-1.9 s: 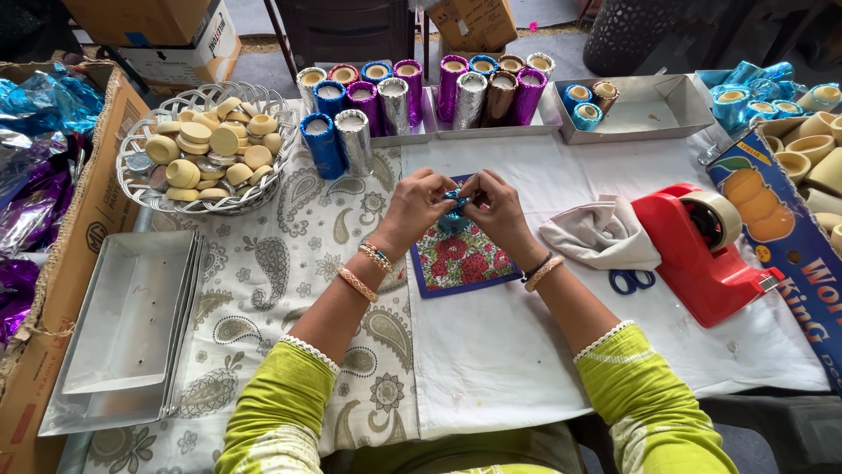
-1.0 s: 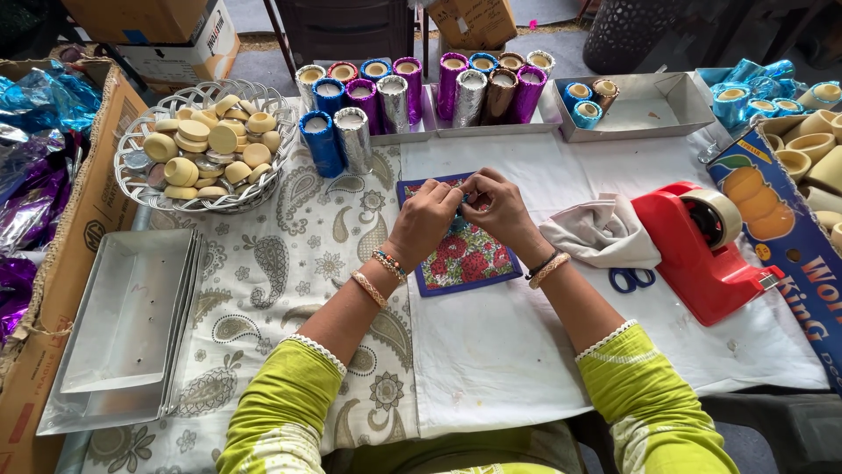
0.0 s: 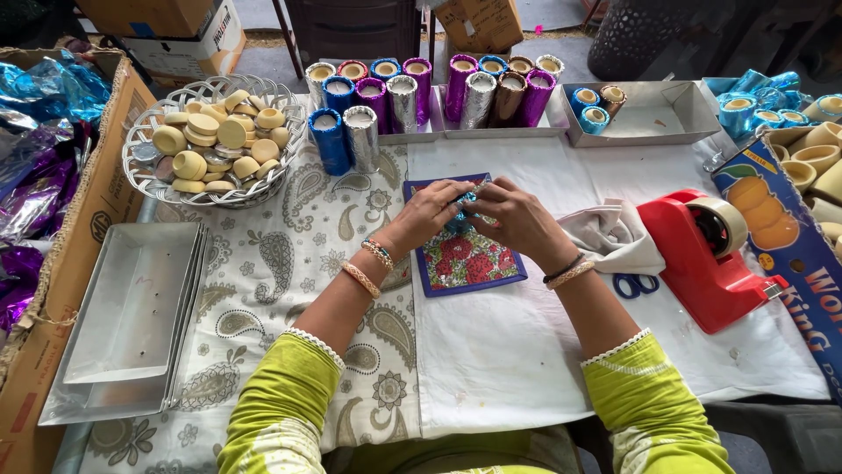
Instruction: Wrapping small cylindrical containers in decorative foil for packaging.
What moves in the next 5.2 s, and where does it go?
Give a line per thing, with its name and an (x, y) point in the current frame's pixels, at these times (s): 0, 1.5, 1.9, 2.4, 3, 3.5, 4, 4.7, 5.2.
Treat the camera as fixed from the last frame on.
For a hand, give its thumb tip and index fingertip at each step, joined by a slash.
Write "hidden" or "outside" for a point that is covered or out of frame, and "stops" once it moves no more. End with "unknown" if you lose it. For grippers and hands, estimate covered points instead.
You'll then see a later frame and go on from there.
left hand: (457, 206)/(471, 179) (458, 192)/(460, 186) (463, 193)/(462, 185) (459, 197)/(457, 183) (462, 202)/(462, 190) (460, 200)/(463, 194) (460, 198)/(460, 192) (457, 208)/(460, 199) (451, 217)/(449, 216)
right hand: (469, 226)/(462, 206) (470, 198)/(474, 174) (469, 202)/(465, 172) (467, 202)/(467, 178) (471, 197)/(468, 190) (479, 195)/(476, 186) (467, 204)/(472, 185) (477, 208)/(475, 190) (489, 197)/(473, 184)

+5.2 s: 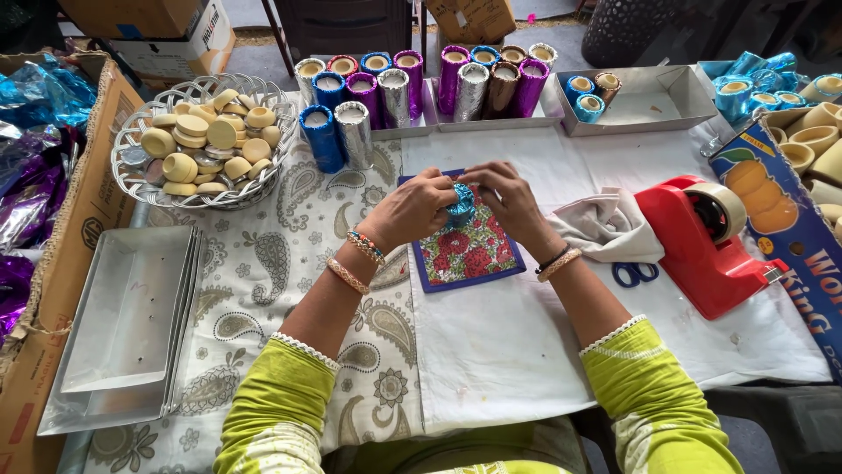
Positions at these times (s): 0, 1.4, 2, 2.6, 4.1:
strip of clear tape: hidden hidden hidden (740, 235) (762, 238)
left hand: (443, 210)/(442, 209) (447, 218)/(454, 197) (450, 222)/(454, 201) (435, 218)/(452, 198) (431, 222)/(453, 199)
right hand: (481, 188)/(465, 176) (457, 217)/(457, 199) (651, 183)/(658, 170) (757, 245)/(763, 249) (792, 249)/(790, 262)

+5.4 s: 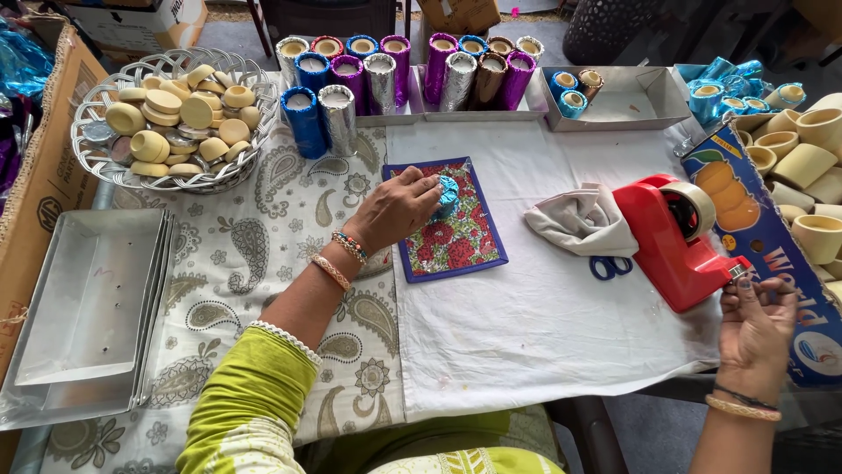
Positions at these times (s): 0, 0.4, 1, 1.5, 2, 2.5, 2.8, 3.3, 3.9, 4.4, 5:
small cylinder wrapped in light blue foil: (445, 196) (445, 196) (446, 195) (445, 199) (446, 196) (449, 193) (446, 195) (429, 164) (434, 179) stops
strip of clear tape: (746, 279) (731, 292) (464, 177) (449, 181) (456, 176) hidden hidden hidden hidden hidden hidden
left hand: (439, 203)/(439, 188) (440, 204)/(439, 192) (442, 202)/(442, 191) (443, 204)/(438, 197) (441, 205)/(446, 174) (443, 210)/(444, 181) (451, 208)/(454, 163) (423, 184)/(421, 149) (435, 201)/(435, 163) stops
right hand: (744, 282)/(765, 287) (704, 292)/(732, 293) (453, 180)/(464, 159) (443, 185)/(446, 167) (448, 189)/(454, 161) (461, 175)/(456, 166) (467, 167)/(458, 169) (473, 162)/(458, 148) (445, 204)/(437, 171) (426, 195)/(444, 170) (429, 197)/(434, 171)

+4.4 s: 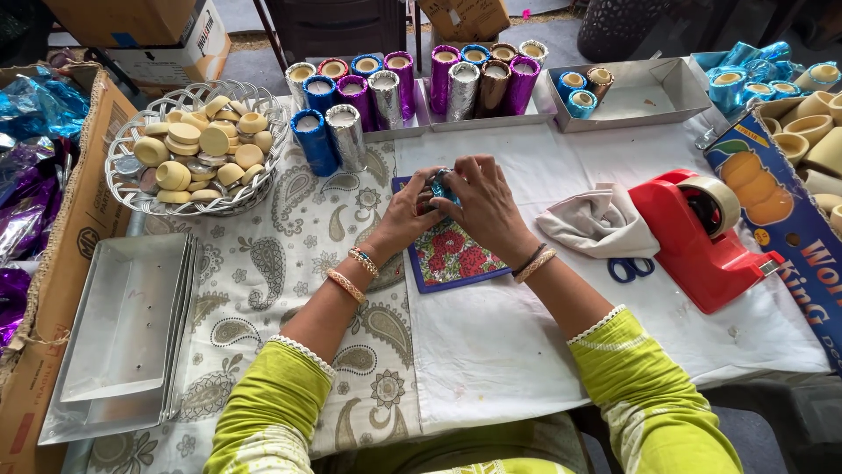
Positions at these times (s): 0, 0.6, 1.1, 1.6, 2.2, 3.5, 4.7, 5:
small cylinder wrapped in light blue foil: (441, 191) (444, 193) (447, 194) (450, 197) (465, 214) stops
left hand: (447, 212)/(446, 170) (447, 213)/(444, 167) (455, 219)/(448, 166) (442, 203)/(450, 155) (455, 203)/(466, 193) (463, 207)/(468, 180) (463, 200)/(464, 186) (465, 198)/(464, 182)
right hand: (432, 205)/(449, 179) (434, 207)/(438, 180) (462, 212)/(457, 173) (460, 195)/(460, 183) (485, 223)/(469, 195) (474, 223)/(469, 206) (467, 213)/(479, 179) (465, 214)/(465, 182)

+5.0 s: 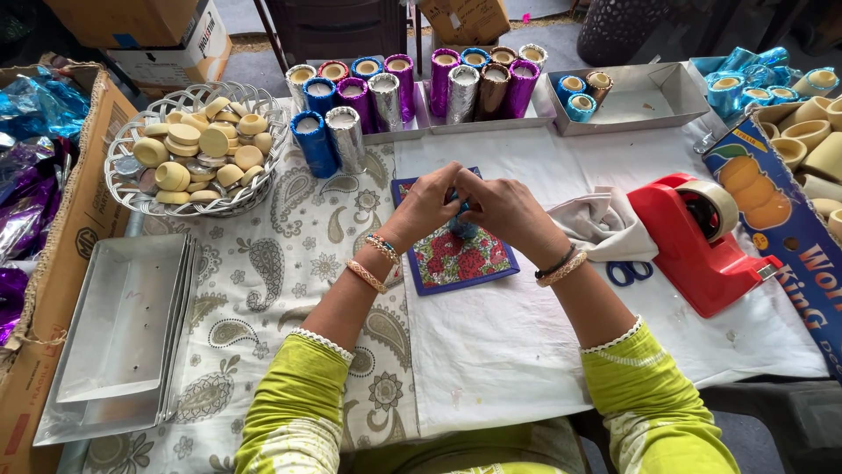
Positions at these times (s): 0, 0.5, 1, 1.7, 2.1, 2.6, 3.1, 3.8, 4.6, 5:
left hand: (461, 200)/(459, 184) (466, 201)/(460, 180) (467, 233)/(461, 221) (445, 216)/(457, 207) (458, 219)/(451, 213) (454, 218)/(452, 211) (446, 221)/(453, 212) (442, 219)/(455, 204) stops
right hand: (461, 217)/(460, 184) (469, 229)/(456, 201) (467, 223)/(463, 197) (482, 175)/(473, 169) (462, 189)/(455, 184) (462, 214)/(459, 200) (464, 183)/(457, 182) (475, 161)/(470, 163) (471, 197)/(457, 187) (471, 203)/(465, 192)

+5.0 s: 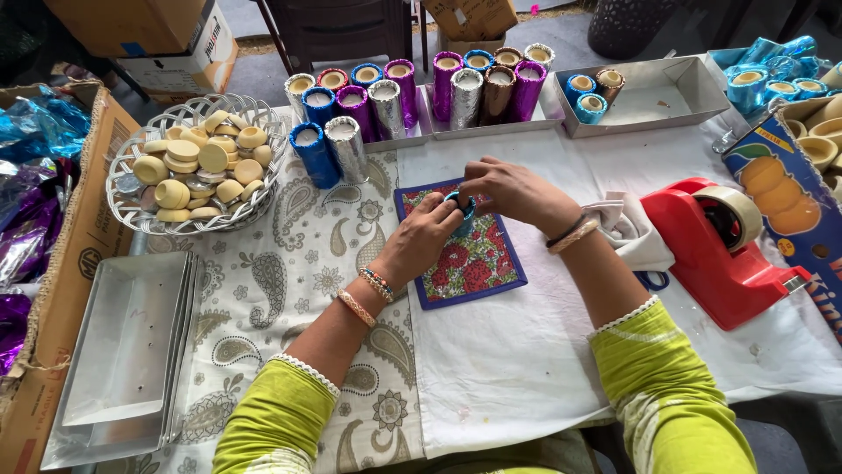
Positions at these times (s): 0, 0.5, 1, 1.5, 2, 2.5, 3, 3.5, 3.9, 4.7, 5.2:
left hand: (444, 230)/(459, 216) (444, 230)/(459, 217) (444, 229)/(458, 216) (444, 231)/(460, 215) (453, 225)/(456, 198) (454, 223)/(448, 188) (445, 222)/(451, 215) (452, 230)/(447, 213) (448, 228)/(450, 214) (449, 226)/(452, 215) (451, 226)/(454, 208)
right hand: (476, 214)/(469, 202) (476, 220)/(465, 208) (475, 222)/(464, 207) (475, 221)/(463, 204) (470, 227)/(460, 199) (465, 232)/(464, 221) (468, 231)/(463, 218) (471, 231)/(461, 217) (469, 232)/(462, 216) (464, 214)/(455, 198) (454, 199)/(451, 192)

